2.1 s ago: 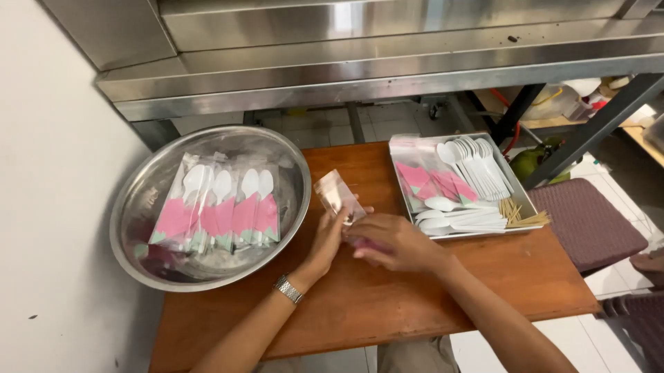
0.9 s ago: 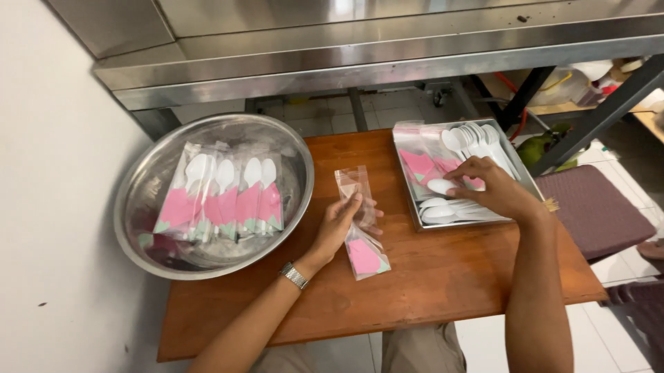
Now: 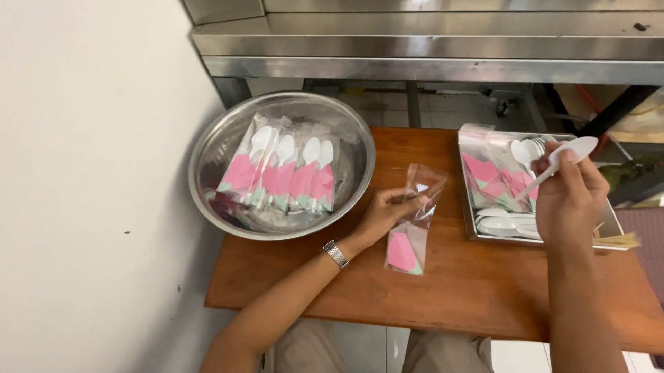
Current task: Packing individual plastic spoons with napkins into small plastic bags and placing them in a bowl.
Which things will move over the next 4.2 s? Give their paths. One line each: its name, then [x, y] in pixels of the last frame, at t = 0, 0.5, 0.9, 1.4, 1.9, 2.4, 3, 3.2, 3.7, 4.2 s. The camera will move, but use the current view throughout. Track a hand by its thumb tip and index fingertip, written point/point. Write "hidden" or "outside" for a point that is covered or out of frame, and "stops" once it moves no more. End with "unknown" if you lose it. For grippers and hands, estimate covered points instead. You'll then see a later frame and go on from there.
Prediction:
white plastic spoon: [556, 166] [472, 152] [472, 166] [435, 188] [430, 194] [423, 208] [420, 211] [420, 209] [421, 211] [419, 215]
left hand: [426, 202]/[428, 202] [436, 207]/[431, 199] [438, 212]/[434, 202] [421, 190]/[418, 181] [429, 183]/[432, 180] [422, 188]/[425, 177] [432, 191]/[426, 180] [422, 189]/[428, 181] [429, 191]/[430, 180] [431, 193]/[430, 184]
right hand: [566, 152]/[552, 149] [482, 138]/[487, 117] [484, 152]/[487, 132] [441, 169]/[450, 152] [448, 162]/[454, 154] [446, 170]/[446, 167] [592, 163]/[596, 173] [599, 210]/[611, 219] [584, 198]/[603, 202] [604, 233]/[589, 220]

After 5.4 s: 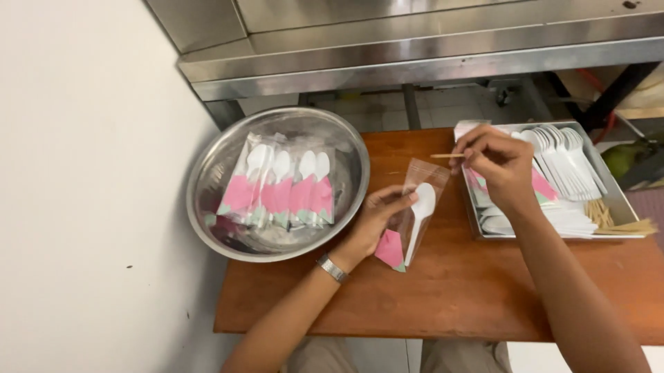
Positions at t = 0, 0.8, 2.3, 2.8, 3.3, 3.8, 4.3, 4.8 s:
clear plastic bag with pink napkin: [410, 216] [411, 221] [415, 214] [431, 204] [430, 203] [431, 208] [430, 194] [274, 186]
white plastic spoon: [418, 221] [422, 224] [418, 220] [436, 207] [433, 207] [439, 211] [433, 208] [285, 175]
wooden toothpick: [448, 155] [445, 179] hidden hidden hidden hidden hidden hidden
left hand: [415, 198]/[417, 187] [418, 202]/[420, 196] [417, 197]/[417, 193] [418, 197]/[420, 179] [424, 203]/[421, 196] [428, 203]/[423, 194] [418, 209]/[414, 189] [278, 175]/[276, 156]
right hand: [461, 153]/[464, 168] [454, 173]/[457, 174] [441, 191]/[436, 189] [442, 185]/[444, 184] [445, 210]/[430, 191] [429, 209]/[430, 190] [505, 154]/[466, 147] [495, 140]/[468, 147]

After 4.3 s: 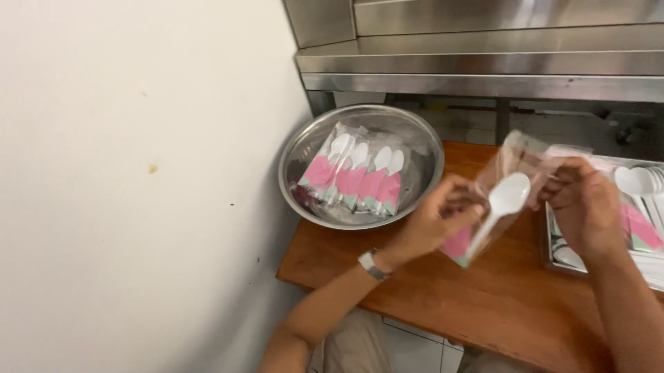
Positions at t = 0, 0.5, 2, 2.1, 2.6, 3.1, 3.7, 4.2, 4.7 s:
clear plastic bag with pink napkin: [496, 199] [347, 172] stops
white plastic spoon: [496, 213] [359, 163] stops
clear plastic bag with pink napkin: hidden hidden [561, 191] [560, 192] [465, 204] [471, 222] stops
left hand: [480, 213]/[481, 195] [354, 163]/[356, 147] [494, 253]/[499, 244] [493, 251]/[497, 245] [469, 187]/[478, 193] [481, 201]/[495, 204] [490, 204]/[490, 197] stops
right hand: [591, 179]/[548, 167] [583, 165]/[550, 168] [563, 208]/[563, 207] [567, 200]/[569, 202] [472, 221]/[470, 224] outside [643, 206]/[647, 202] [625, 205]/[635, 207] [582, 256]/[585, 240]

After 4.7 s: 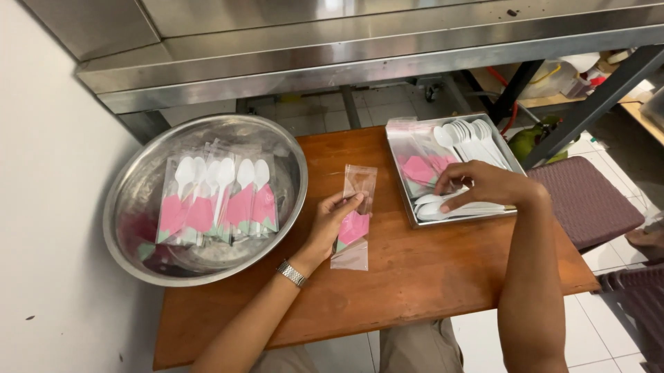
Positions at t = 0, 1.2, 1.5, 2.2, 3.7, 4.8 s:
white plastic spoon: [461, 193] [440, 151] [440, 153] [401, 166] [359, 207] [354, 209]
left hand: [363, 192]/[362, 185] [365, 192]/[363, 184] [367, 204]/[369, 197] [371, 207]/[373, 205] [374, 203]/[369, 193] [368, 201]/[365, 196]
right hand: [442, 213]/[439, 198] [439, 137]/[436, 136] [456, 126]/[465, 118] [416, 148]/[429, 144] [372, 177]/[371, 175] [537, 194]/[538, 183]

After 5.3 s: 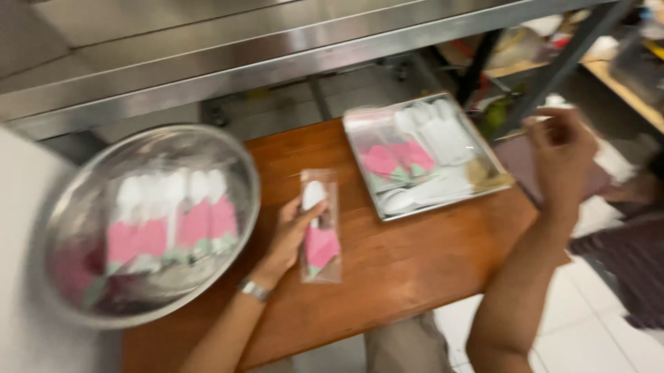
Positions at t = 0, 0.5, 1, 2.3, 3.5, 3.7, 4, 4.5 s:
clear plastic bag with pink napkin: [321, 227] [304, 220] [302, 216] [305, 223] [323, 207] [295, 207] [183, 186] [204, 214]
white plastic spoon: [315, 209] [306, 207] [304, 205] [308, 214] [321, 204] [291, 198] [179, 167] hidden
wooden toothpick: [458, 165] [399, 167] [324, 169] hidden hidden hidden hidden hidden
left hand: [324, 205]/[324, 198] [319, 205]/[313, 194] [315, 205]/[311, 189] [314, 207]/[316, 187] [323, 220]/[326, 217] [290, 224]/[293, 189] [190, 175]/[164, 141] [211, 182]/[183, 155]
right hand: [529, 121]/[535, 115] [375, 138]/[383, 128] [334, 155]/[335, 141] [322, 184]/[319, 178] [364, 135]/[353, 162] [380, 117]/[364, 144] [376, 120]/[363, 148] [367, 126]/[360, 155]

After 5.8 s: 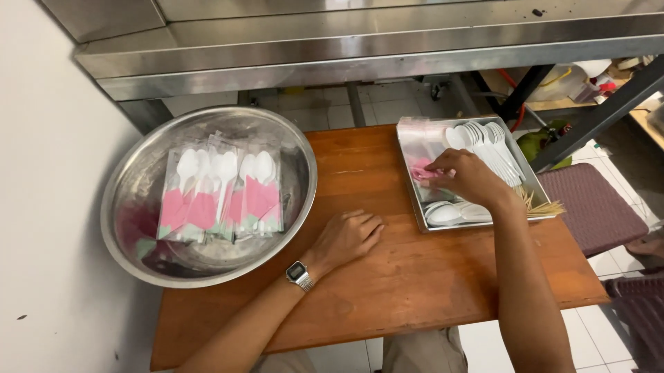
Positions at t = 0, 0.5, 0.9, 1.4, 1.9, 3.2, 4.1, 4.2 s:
clear plastic bag with pink napkin: [420, 166] [398, 156] [359, 206] [366, 219] [370, 223] [370, 230] [360, 226] [359, 226]
white plastic spoon: hidden hidden hidden hidden hidden [442, 136] [392, 177] [389, 180]
left hand: [383, 229]/[381, 227] [366, 195]/[371, 181] [371, 176]/[380, 198] [373, 196]/[375, 192] [377, 200]/[376, 194] [380, 214]/[381, 209] [376, 199]/[375, 192] [375, 201]/[376, 193]
right hand: [432, 185]/[429, 171] [405, 177]/[405, 169] [421, 164]/[418, 155] [471, 153]/[472, 153] [467, 157]/[467, 155] [441, 143]/[444, 145] [394, 178]/[402, 130] [391, 183]/[397, 133]

